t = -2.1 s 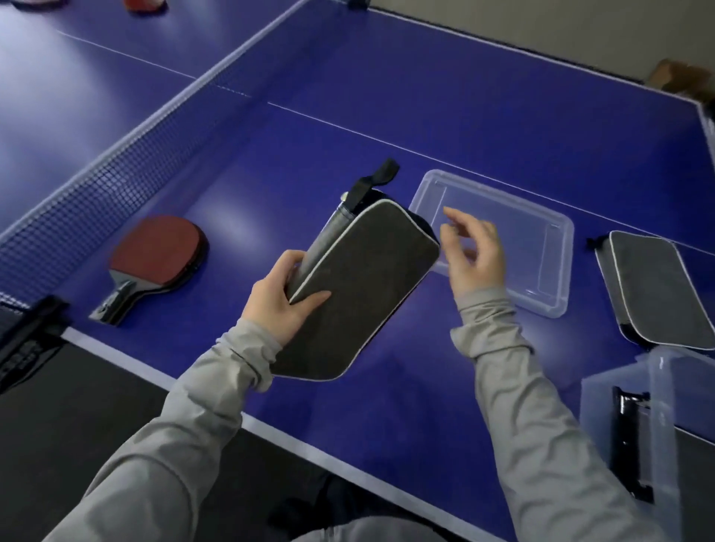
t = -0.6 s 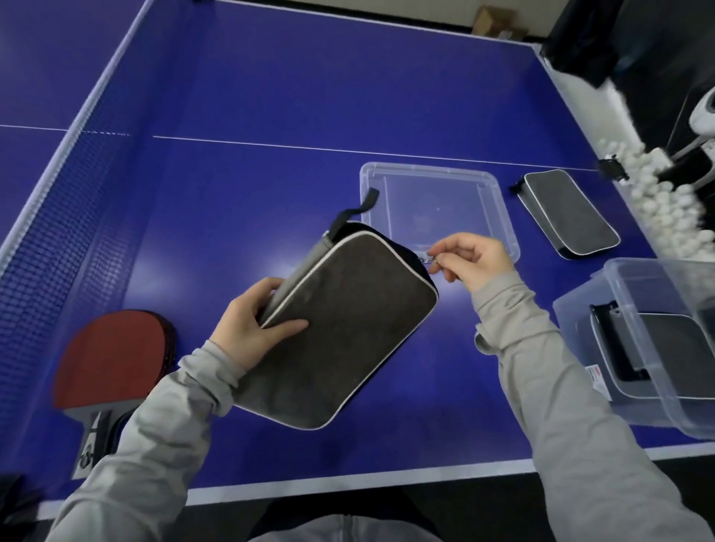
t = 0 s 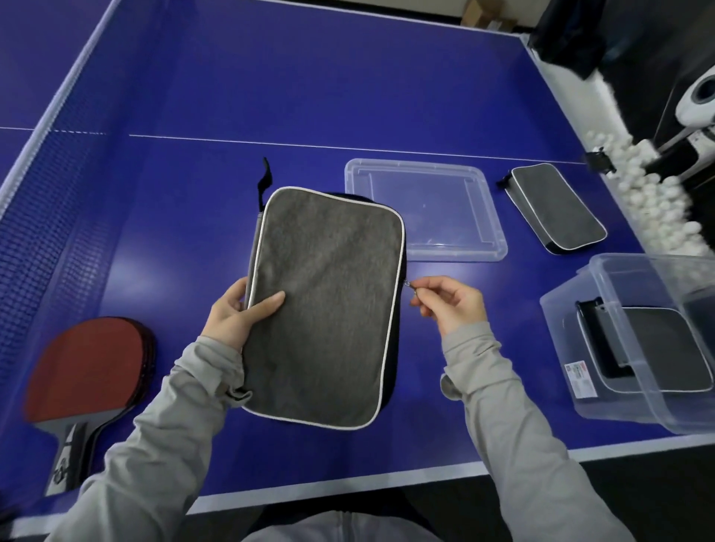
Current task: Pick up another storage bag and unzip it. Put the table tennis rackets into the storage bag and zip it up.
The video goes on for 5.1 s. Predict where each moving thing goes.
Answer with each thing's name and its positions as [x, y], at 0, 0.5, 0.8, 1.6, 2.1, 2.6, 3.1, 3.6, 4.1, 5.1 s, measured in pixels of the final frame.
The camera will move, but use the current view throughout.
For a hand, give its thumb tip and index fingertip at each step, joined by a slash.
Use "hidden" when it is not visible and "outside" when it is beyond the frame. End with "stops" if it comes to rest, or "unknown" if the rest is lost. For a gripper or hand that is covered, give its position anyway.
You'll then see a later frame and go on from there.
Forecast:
gray zippered racket bag: [325, 306] [311, 256] [312, 245] [326, 243] [332, 309] [354, 313] [362, 315] [347, 362] stops
left hand: [286, 299]/[277, 282] [270, 255]/[240, 238] [273, 246]/[239, 243] [300, 260]/[270, 276] [293, 303]/[282, 294] [357, 332]/[320, 297] [348, 328]/[335, 304] [251, 377]/[241, 363] [314, 402]/[293, 346] [122, 436]/[35, 426]
right hand: [419, 293]/[413, 286] [419, 331]/[412, 327] [418, 330]/[412, 324] [375, 347]/[370, 341] [446, 320]/[436, 314] [398, 326]/[389, 339] [391, 331]/[384, 342] [446, 358]/[446, 366] [399, 385]/[397, 348] [212, 377]/[224, 352]

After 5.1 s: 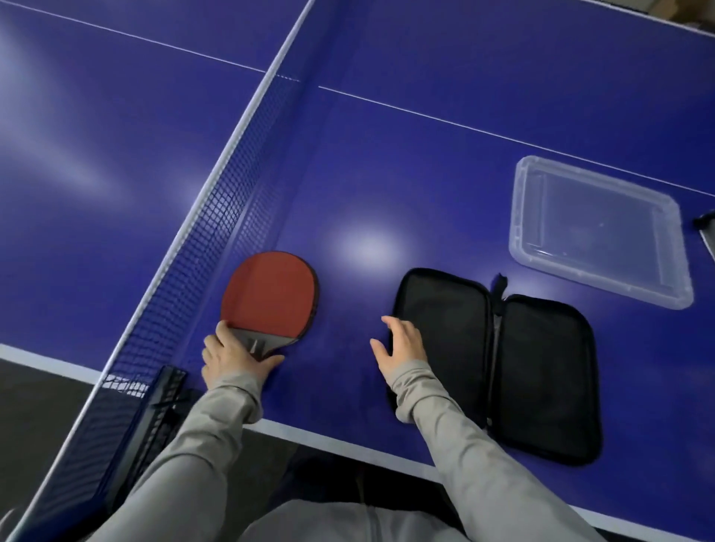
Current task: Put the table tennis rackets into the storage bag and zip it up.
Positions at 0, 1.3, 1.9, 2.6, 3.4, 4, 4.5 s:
gray zippered racket bag: [494, 363] [494, 363] [494, 363] [494, 363] [539, 368] [571, 377] [553, 377]
stacked red rackets with gray-black handles: [268, 305] [467, 306] [556, 349] [557, 361] [555, 362] hidden hidden
left hand: [285, 362]/[224, 329] [454, 365]/[437, 359] [556, 403]/[535, 400] [568, 408]/[524, 403] [489, 409]/[483, 376] [516, 377]/[488, 353] [530, 360]/[494, 352]
right hand: [374, 338]/[383, 317] [533, 391]/[541, 370] [588, 426]/[589, 399] [590, 438]/[588, 401] [605, 418]/[611, 410] [603, 398]/[608, 397] [589, 400]/[596, 395]

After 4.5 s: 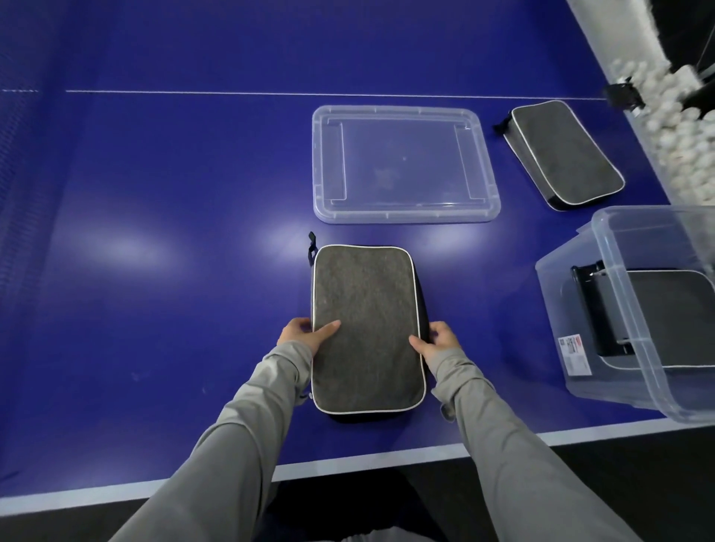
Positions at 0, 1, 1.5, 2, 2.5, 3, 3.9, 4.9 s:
gray zippered racket bag: [368, 330] [326, 277] [300, 258] [299, 261] [323, 279] [327, 277] [314, 337] [303, 337]
left hand: [339, 321]/[316, 322] [314, 283]/[290, 289] [297, 267]/[271, 278] [295, 269]/[267, 279] [302, 278]/[275, 280] [297, 283]/[276, 256] [293, 347]/[300, 279] [309, 335]/[302, 282]
right hand: [408, 340]/[421, 331] [412, 352]/[428, 347] [340, 353]/[362, 354] [363, 360]/[371, 369] [436, 319]/[444, 325] [436, 290]/[438, 295] [433, 256]/[434, 256] [344, 223]/[347, 224]

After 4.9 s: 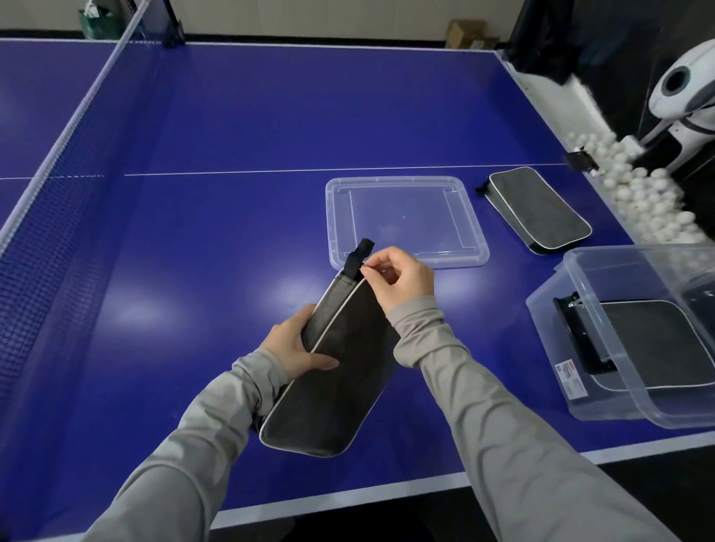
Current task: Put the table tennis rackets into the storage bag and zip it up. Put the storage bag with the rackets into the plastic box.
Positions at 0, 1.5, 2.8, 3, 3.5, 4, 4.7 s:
gray zippered racket bag: [333, 363] [416, 302] outside outside [665, 333] [641, 336] [642, 336]
left hand: [338, 361]/[330, 317] [272, 269]/[309, 272] outside/[700, 305] outside/[691, 304] [636, 358]/[588, 325] [617, 356]/[567, 329] [617, 353]/[564, 328]
right hand: [365, 267]/[368, 267] [488, 340]/[501, 320] outside outside outside [694, 341]/[696, 307] [698, 343]/[705, 310]

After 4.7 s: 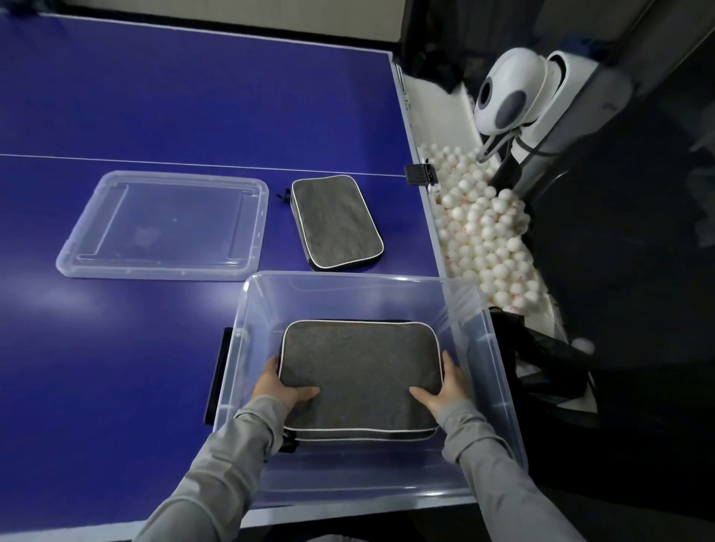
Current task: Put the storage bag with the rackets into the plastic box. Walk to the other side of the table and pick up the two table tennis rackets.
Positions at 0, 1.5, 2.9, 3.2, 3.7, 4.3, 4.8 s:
gray zippered racket bag: [361, 377] [308, 407] hidden hidden hidden hidden hidden
left hand: [314, 396]/[282, 361] outside outside outside outside unknown
right hand: [410, 390]/[444, 352] outside outside outside outside outside unknown

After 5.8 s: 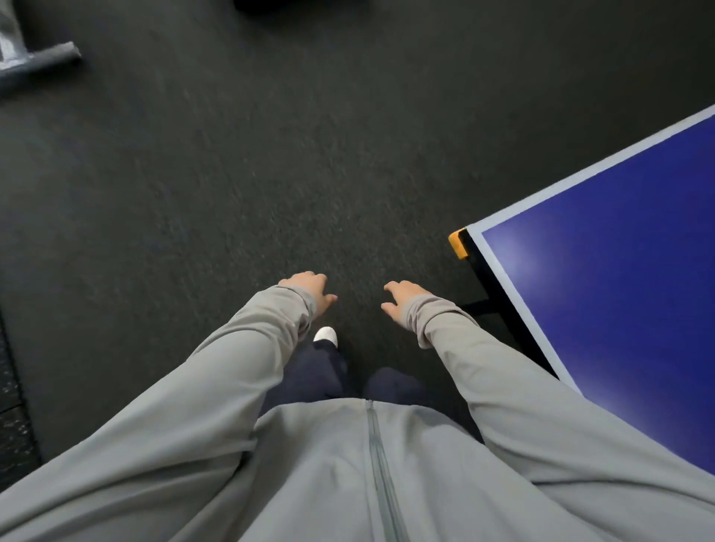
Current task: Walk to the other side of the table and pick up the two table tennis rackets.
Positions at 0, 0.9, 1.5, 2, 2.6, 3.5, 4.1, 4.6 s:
left hand: [333, 293]/[320, 281] [429, 104]/[419, 101] [522, 34]/[519, 38] [623, 37]/[617, 41] outside outside outside outside
right hand: [384, 302]/[387, 286] [455, 122]/[462, 127] [534, 58]/[540, 74] [632, 58]/[634, 75] outside outside outside outside

